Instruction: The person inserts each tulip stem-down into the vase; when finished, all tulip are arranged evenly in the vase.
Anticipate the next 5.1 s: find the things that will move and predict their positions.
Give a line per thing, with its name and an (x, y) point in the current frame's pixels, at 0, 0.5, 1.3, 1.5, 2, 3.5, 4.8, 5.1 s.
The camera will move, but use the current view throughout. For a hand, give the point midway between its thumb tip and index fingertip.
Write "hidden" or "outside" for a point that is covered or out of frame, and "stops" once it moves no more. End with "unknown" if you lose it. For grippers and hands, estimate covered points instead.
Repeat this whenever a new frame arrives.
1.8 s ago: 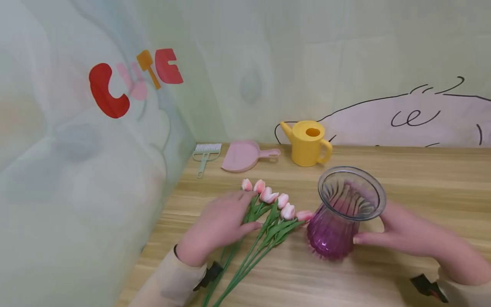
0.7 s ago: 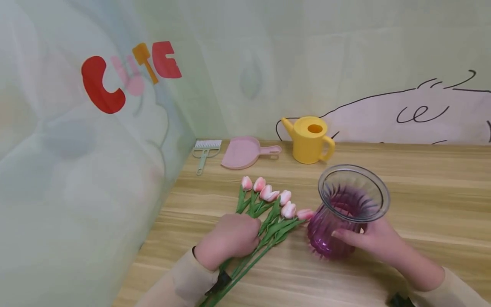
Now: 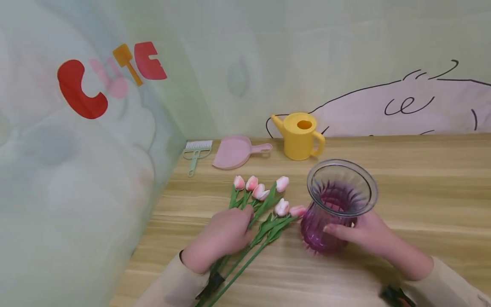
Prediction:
pale pink tulip with green stem: (257, 215) (251, 204) (250, 188) (251, 186) (242, 172) (225, 163) (186, 148) (180, 147)
left hand: (240, 225) (235, 211) (234, 199) (233, 200) (229, 189) (225, 188) (218, 180) (215, 173)

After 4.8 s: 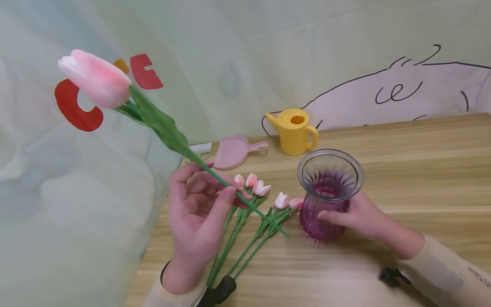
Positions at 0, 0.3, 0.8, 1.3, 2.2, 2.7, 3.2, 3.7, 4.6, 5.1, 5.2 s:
pale pink tulip with green stem: (181, 148) (175, 147) (160, 143) (145, 149) (143, 143) (189, 133) (203, 129) (224, 127) (250, 129) (267, 134) (269, 135)
left hand: (214, 175) (210, 168) (200, 159) (188, 160) (189, 153) (227, 147) (239, 147) (252, 147) (270, 151) (281, 155) (283, 155)

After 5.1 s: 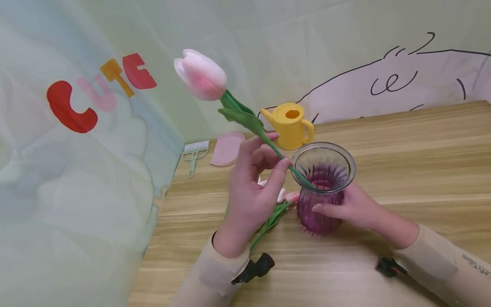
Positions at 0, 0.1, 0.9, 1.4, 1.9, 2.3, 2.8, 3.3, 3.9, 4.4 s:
pale pink tulip with green stem: (258, 130) (260, 131) (268, 133) (272, 136) (274, 139) (275, 143) (275, 147) (276, 150) (279, 152) (285, 155)
left hand: (273, 150) (275, 150) (280, 152) (284, 153) (285, 155) (285, 155) (284, 152) (280, 149) (281, 153) (286, 157)

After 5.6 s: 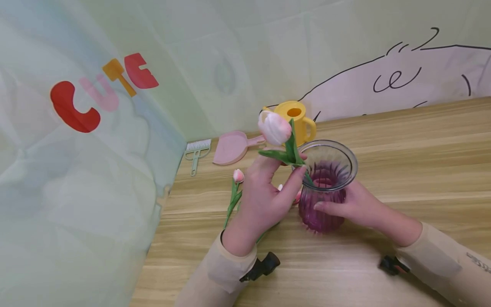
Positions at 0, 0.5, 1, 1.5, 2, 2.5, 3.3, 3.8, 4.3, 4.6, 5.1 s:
left hand: (293, 162) (294, 163) (295, 163) (294, 163) (293, 159) (284, 165) (260, 180) (260, 196) (257, 211) (254, 218) (252, 233)

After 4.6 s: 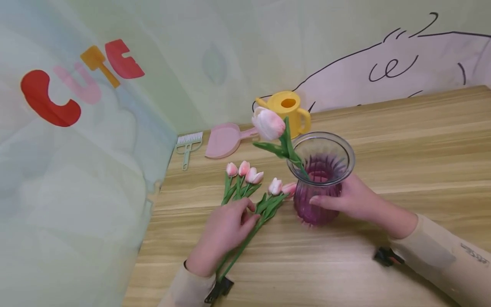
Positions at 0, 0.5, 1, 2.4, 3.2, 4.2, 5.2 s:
deeper pink tulip with green stem: (262, 222) (262, 222) (257, 225) (256, 225) (254, 216) (246, 201) (235, 192)
left hand: (247, 214) (246, 229) (241, 237) (245, 235) (244, 223) (240, 215) (234, 209)

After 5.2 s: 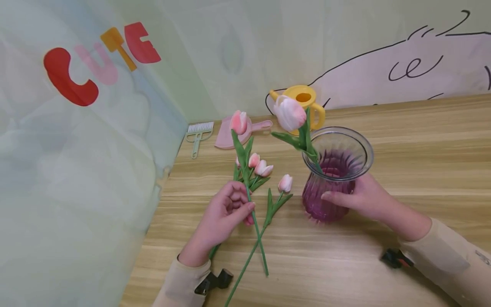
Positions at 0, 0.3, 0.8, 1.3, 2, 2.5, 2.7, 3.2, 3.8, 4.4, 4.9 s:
deeper pink tulip with green stem: (246, 182) (244, 181) (237, 177) (232, 174) (221, 173) (216, 169) (214, 168) (214, 164) (207, 157) (200, 149) (190, 141)
left hand: (243, 200) (242, 200) (239, 196) (237, 192) (233, 189) (233, 186) (232, 185) (233, 181) (228, 174) (225, 165) (216, 155)

